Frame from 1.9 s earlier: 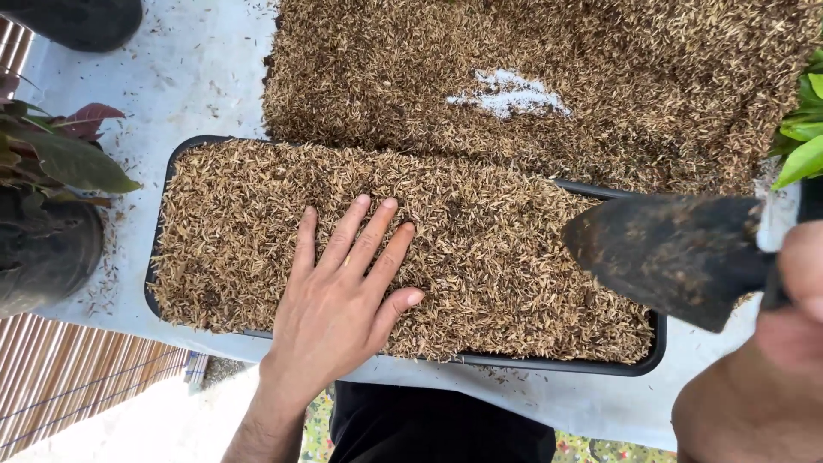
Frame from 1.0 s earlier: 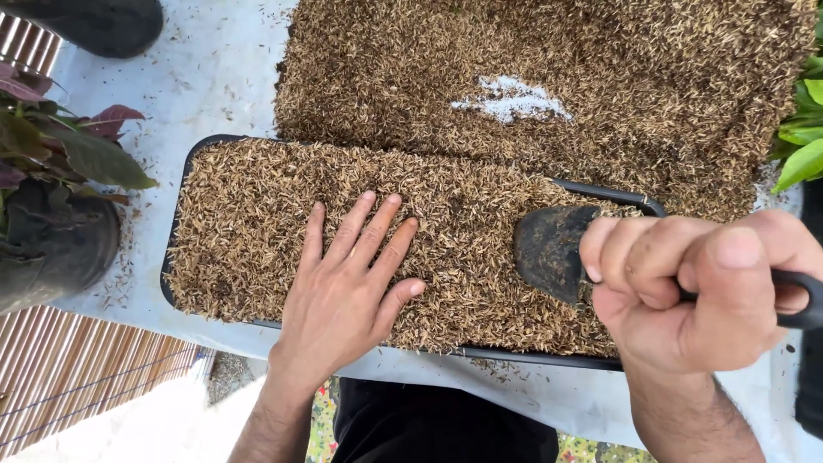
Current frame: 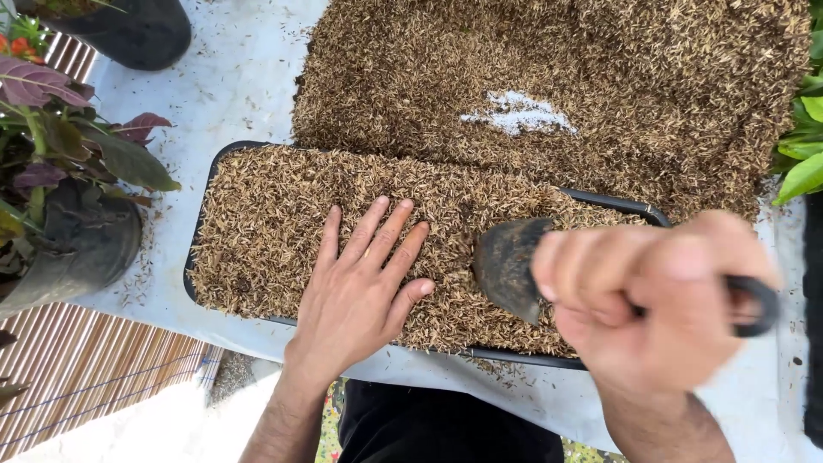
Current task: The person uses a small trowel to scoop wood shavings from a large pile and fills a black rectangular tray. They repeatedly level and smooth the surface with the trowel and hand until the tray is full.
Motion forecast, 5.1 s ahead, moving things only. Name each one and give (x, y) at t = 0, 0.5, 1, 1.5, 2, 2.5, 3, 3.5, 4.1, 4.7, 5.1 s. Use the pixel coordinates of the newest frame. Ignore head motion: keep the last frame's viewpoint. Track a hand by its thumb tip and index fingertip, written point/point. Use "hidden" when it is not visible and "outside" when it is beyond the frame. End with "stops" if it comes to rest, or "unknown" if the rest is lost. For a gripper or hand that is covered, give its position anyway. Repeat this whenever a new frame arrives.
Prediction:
small black garden trowel: (522, 268) (531, 303) (596, 320) (615, 324) (622, 319) (640, 319) (640, 292) (574, 275) (526, 299) (542, 228) (493, 200)
right hand: (706, 263)/(680, 300) (715, 299)/(696, 333) (720, 379)/(769, 380) (718, 382)/(782, 394) (701, 381)/(791, 389) (710, 382)/(821, 383) (798, 336)/(819, 355) (748, 276)/(741, 306) (721, 285)/(697, 326) (774, 159)/(718, 214) (627, 90)/(618, 154)

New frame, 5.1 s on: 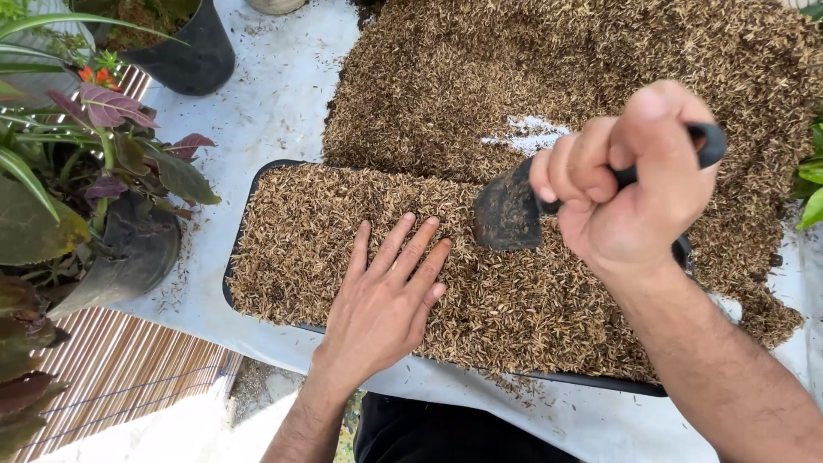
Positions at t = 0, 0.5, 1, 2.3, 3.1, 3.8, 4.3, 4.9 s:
small black garden trowel: (519, 206) (509, 181) (565, 210) (656, 264) (724, 339) (776, 153) (626, 93) (541, 109)
left hand: (443, 290)/(446, 242) (442, 291)/(446, 240) (447, 290)/(451, 239) (498, 309)/(498, 249) (499, 309)/(500, 248) (502, 301)/(505, 242) (449, 85)/(441, 68) (443, 86)/(441, 41)
right hand: (641, 109)/(634, 165) (626, 61)/(609, 130) (718, 118)/(694, 176) outside/(795, 294) outside outside (652, 63)/(691, 48) (561, 120)/(578, 135)

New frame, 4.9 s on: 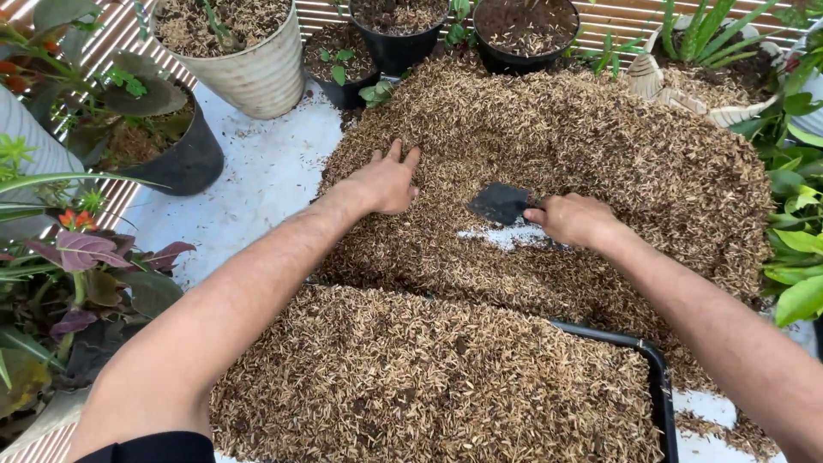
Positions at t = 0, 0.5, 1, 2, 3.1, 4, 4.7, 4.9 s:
small black garden trowel: (512, 205) (485, 197) (553, 218) (676, 360) (602, 246) (487, 202) (649, 352) (668, 384)
left hand: (415, 194)/(413, 153) (428, 191)/(428, 157) (472, 197)/(483, 158) (523, 377)/(585, 343) (434, 218)/(442, 217) (429, 193)/(439, 161) (551, 353)/(582, 316) (555, 400)/(591, 369)
right hand: (531, 218)/(549, 227) (501, 210)/(512, 221) (581, 235)/(585, 252) (705, 388)/(714, 369) (630, 266)/(641, 272) (509, 216)/(517, 229) (688, 377)/(680, 368) (706, 410)/(710, 393)

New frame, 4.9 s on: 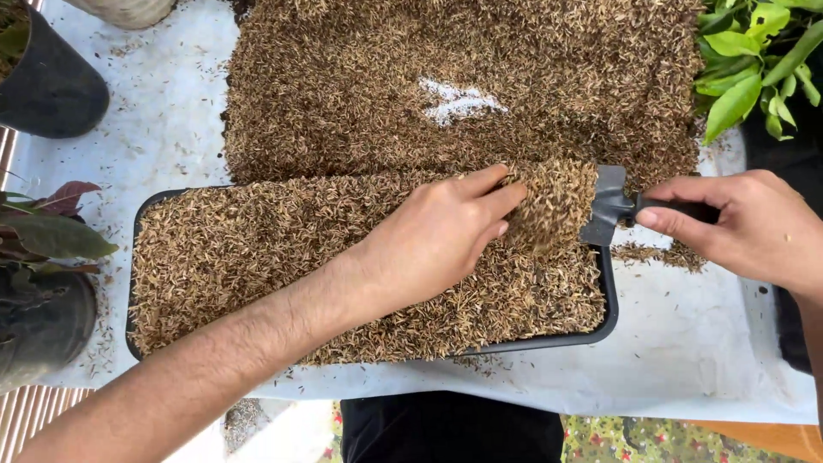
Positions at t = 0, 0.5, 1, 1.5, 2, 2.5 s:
small black garden trowel: (610, 206) (634, 218) (659, 211) (533, 105) (411, 99) (459, 97)
left hand: (494, 229)/(526, 191) (461, 267)/(519, 240) (471, 282)/(499, 263) (367, 110)/(362, 81) (354, 120)/(353, 86) (396, 105)/(402, 61)
right hand: (644, 218)/(648, 205) (664, 234)/(674, 209) (709, 229)/(719, 197) (564, 111)/(582, 114) (437, 105)/(452, 112) (496, 102)/(505, 116)

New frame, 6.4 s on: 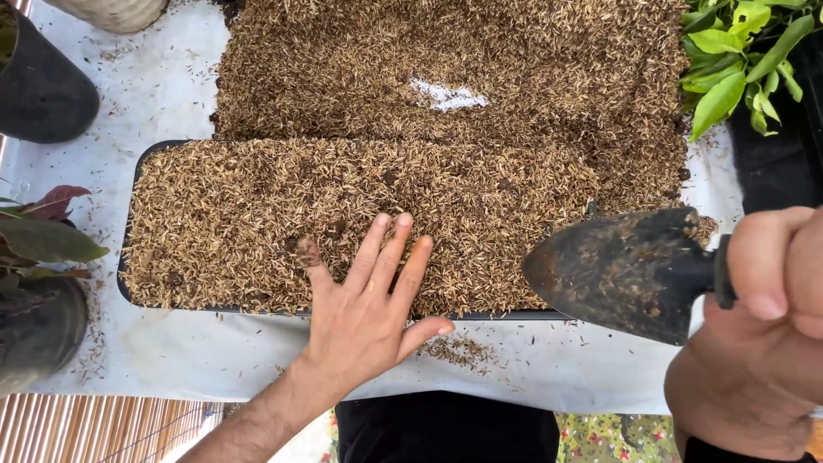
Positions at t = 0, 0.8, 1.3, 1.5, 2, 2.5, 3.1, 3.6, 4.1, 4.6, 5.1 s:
small black garden trowel: (656, 274) (605, 263) (556, 259) (577, 260) (633, 259) (598, 264) (618, 264) (628, 260) (543, 201) (497, 174) (499, 118)
left hand: (456, 328)/(426, 235) (464, 318)/(452, 228) (463, 314)/(449, 228) (464, 315)/(451, 228) (462, 317)/(448, 228) (463, 316)/(449, 230) stops
right hand: (741, 288)/(808, 329) (676, 300)/(786, 299) (693, 231)/(726, 269) (690, 249)/(733, 284) (725, 297)/(806, 295) (680, 292)/(759, 291) (782, 267)/(805, 282) (766, 227)/(778, 285) (629, 145)/(687, 161) (590, 97)/(650, 105) (572, 10)/(617, 7)

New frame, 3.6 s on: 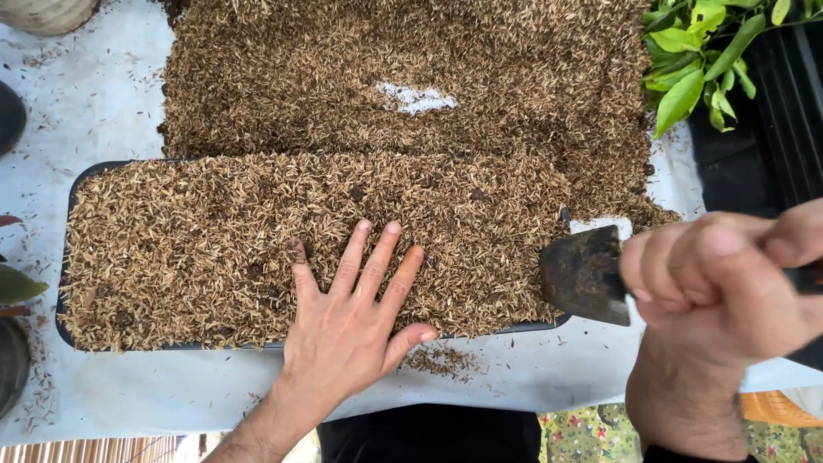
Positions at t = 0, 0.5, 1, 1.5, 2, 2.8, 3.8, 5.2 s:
small black garden trowel: (599, 273) (512, 224) (462, 198) (460, 138) (527, 126) (511, 157) (534, 167) (632, 209)
right hand: (731, 240)/(744, 296) (596, 165)/(656, 184) (555, 115)/(617, 128) (531, 22)/(578, 22) outside (588, 61)/(645, 63) (621, 74)/(678, 80) (796, 181)/(795, 211)

